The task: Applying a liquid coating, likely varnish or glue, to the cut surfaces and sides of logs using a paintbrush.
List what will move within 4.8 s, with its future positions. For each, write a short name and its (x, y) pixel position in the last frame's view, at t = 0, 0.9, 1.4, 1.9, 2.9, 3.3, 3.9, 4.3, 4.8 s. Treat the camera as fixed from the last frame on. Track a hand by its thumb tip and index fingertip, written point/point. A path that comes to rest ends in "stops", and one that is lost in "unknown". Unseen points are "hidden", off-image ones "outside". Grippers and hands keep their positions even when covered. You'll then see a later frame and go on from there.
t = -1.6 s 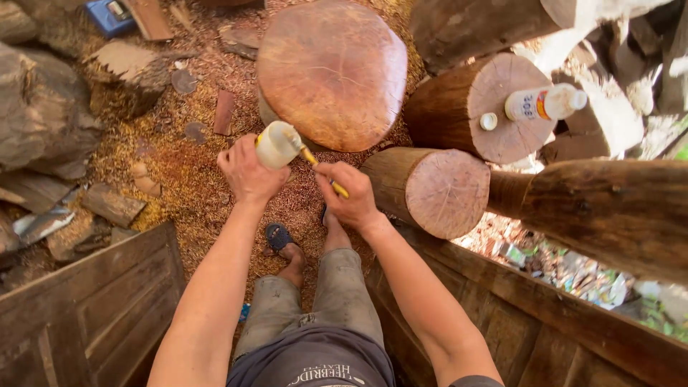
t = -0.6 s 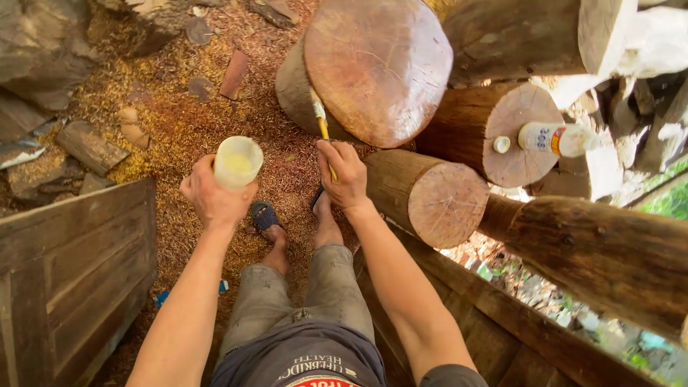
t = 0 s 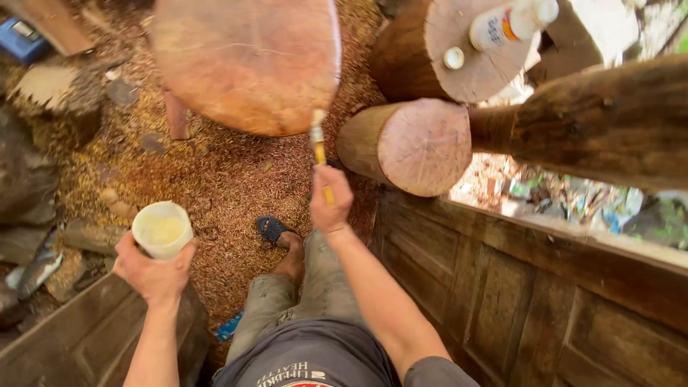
white plastic cup with yellow label: (162, 230) (152, 158) (124, 116) (89, 63) outside outside outside outside outside
yellow-handled paintbrush: (320, 154) (362, 47) (369, 32) outside outside outside outside outside outside
left hand: (190, 240)/(136, 234) (183, 173)/(139, 131) unknown
right hand: (318, 174)/(318, 168) (377, 63)/(371, 62) (374, 15)/(375, 39) outside outside outside outside outside outside

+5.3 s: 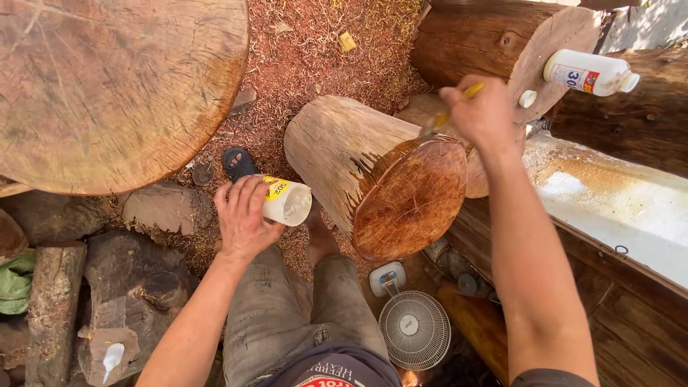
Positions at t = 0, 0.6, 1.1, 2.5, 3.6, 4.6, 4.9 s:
white plastic cup with yellow label: (285, 201) (272, 208) (249, 231) (310, 229) (290, 294) (317, 300) (330, 310)
yellow-handled paintbrush: (445, 115) (377, 142) (358, 176) (360, 213) (357, 304) (395, 300) (386, 306)
left hand: (283, 214)/(265, 184) (272, 221)/(249, 192) (258, 235)/(224, 220) (309, 238)/(288, 227) (301, 290)/(268, 301) (324, 301)/(301, 304) (337, 306)/(315, 315)
right hand: (443, 92)/(449, 106) (374, 134)/(383, 141) (347, 157)/(355, 164) (356, 209)/(362, 203) (350, 305)/(359, 307) (396, 318)/(392, 315) (395, 312)/(392, 314)

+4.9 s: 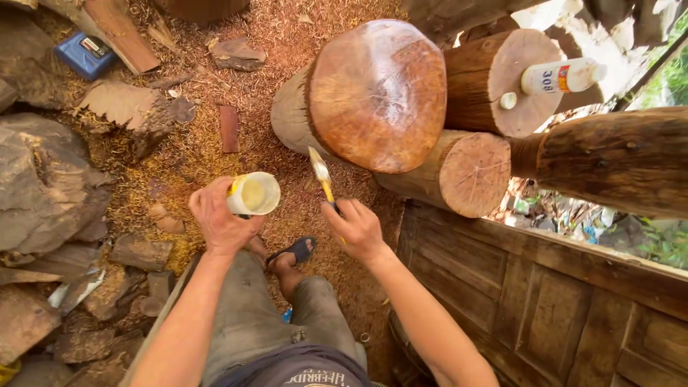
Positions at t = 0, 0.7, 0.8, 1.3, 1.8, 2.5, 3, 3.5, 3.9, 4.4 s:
white plastic cup with yellow label: (254, 195) (217, 159) (209, 144) (207, 109) (229, 115) (238, 94) (249, 123) (266, 127) (270, 82) (256, 79)
yellow-handled paintbrush: (327, 189) (367, 168) (378, 158) (330, 119) (348, 116) (370, 133) (256, 173) (270, 151) (277, 177) (277, 170)
left hand: (264, 203)/(231, 179) (221, 174)/(202, 131) (211, 159)/(198, 113) (194, 127)/(211, 83) (226, 133)/(230, 91) (237, 110)/(236, 73) (239, 127)/(254, 99) (248, 136)/(266, 110) (259, 109)/(261, 68) (251, 101)/(245, 63)
right hand: (337, 211)/(332, 200) (378, 186)/(382, 179) (395, 171)/(399, 166) (347, 136)/(342, 135) (358, 134)/(359, 128) (370, 143)/(373, 140) (255, 186)/(260, 181) (267, 157)/(268, 153) (276, 179)/(270, 177) (268, 180)/(264, 173)

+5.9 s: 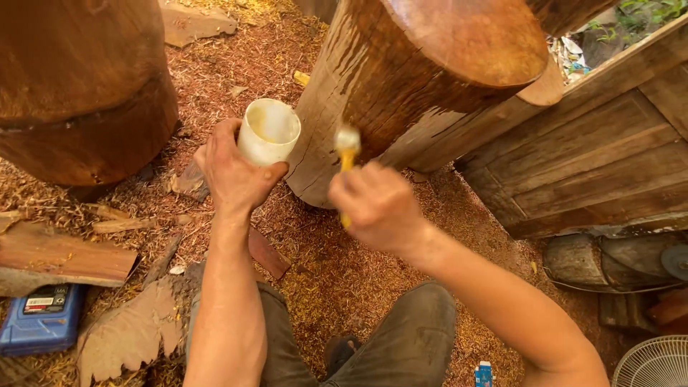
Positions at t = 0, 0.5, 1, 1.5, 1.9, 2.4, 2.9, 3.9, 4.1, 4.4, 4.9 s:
white plastic cup with yellow label: (269, 132) (269, 136) (276, 140) (286, 144) (339, 191) (379, 186) (291, 158) (283, 160) (281, 160) (295, 165) (284, 156)
yellow-handled paintbrush: (347, 168) (475, 144) (449, 172) (463, 176) (424, 215) (462, 166) (438, 202) (462, 183) (516, 178) (429, 213) (485, 183)
left hand: (277, 163)/(241, 120) (283, 169)/(245, 124) (287, 169)/(251, 126) (288, 175)/(260, 129) (327, 218)/(326, 170) (372, 222)/(360, 176) (303, 191)/(272, 144) (295, 190)/(268, 152) (292, 191)/(265, 150) (312, 189)/(281, 150) (295, 187)/(269, 146)
right hand: (352, 179)/(348, 177) (463, 174)/(470, 172) (444, 205)/(442, 198) (459, 202)/(459, 202) (427, 231)/(421, 227) (468, 178)/(466, 171) (447, 218)/(446, 215) (465, 204)/(464, 203) (511, 211)/(520, 209) (422, 233)/(431, 232) (494, 219)/(498, 217)

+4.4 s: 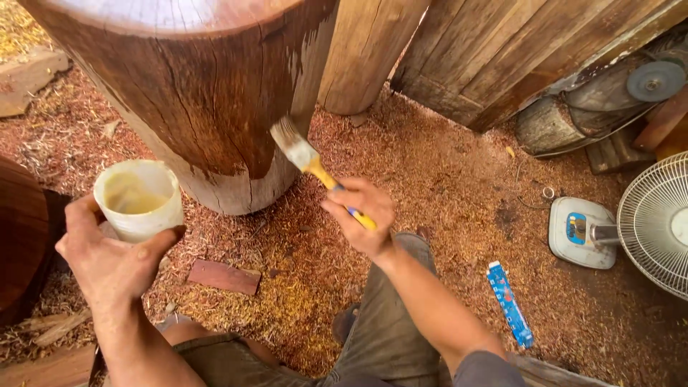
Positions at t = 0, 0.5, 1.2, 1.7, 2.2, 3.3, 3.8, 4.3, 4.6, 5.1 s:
white plastic cup with yellow label: (139, 200) (131, 192) (126, 193) (168, 200) (267, 214) (140, 215) (146, 207) (144, 204) (150, 200) (151, 201)
yellow-handled paintbrush: (321, 174) (333, 126) (311, 158) (322, 145) (341, 200) (326, 155) (311, 190) (312, 183) (309, 208) (307, 198)
left hand: (174, 216)/(114, 191) (166, 217)/(107, 190) (164, 218)/(102, 193) (190, 215)/(141, 187) (262, 244)/(247, 198) (181, 234)/(115, 213) (184, 227)/(129, 209) (180, 223)/(126, 202) (185, 222)/(135, 200) (183, 220)/(134, 200)
right hand: (325, 199)/(332, 193) (364, 163)/(364, 159) (328, 182)/(329, 181) (334, 176)/(334, 174) (342, 199)/(341, 195) (336, 162)/(332, 160) (320, 210)/(317, 202) (318, 195)/(316, 191) (314, 212)/(312, 208) (314, 203)/(312, 199)

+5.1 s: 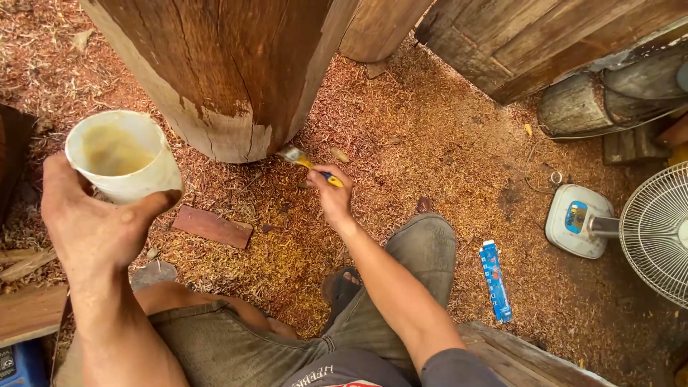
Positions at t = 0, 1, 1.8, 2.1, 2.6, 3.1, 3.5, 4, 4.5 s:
white plastic cup with yellow label: (123, 158) (104, 160) (207, 171) (231, 152) (167, 150) (123, 141) (115, 140) stops
yellow-handled paintbrush: (308, 166) (316, 164) (315, 178) (249, 152) (295, 152) (258, 177) (239, 161) (289, 160) (280, 187)
left hand: (164, 186)/(101, 155) (150, 178)/(77, 150) (202, 206)/(166, 151) (220, 187)/(198, 145) (189, 197)/(143, 151) (156, 186)/(91, 144) (147, 185)/(80, 143) stops
right hand: (315, 172)/(314, 167) (325, 177)/(323, 173) (324, 177)/(319, 166) (241, 160)/(237, 147) (300, 157)/(293, 147) (266, 182)/(259, 180) (242, 192)/(239, 186) (292, 175)/(294, 177) (287, 208)/(287, 200)

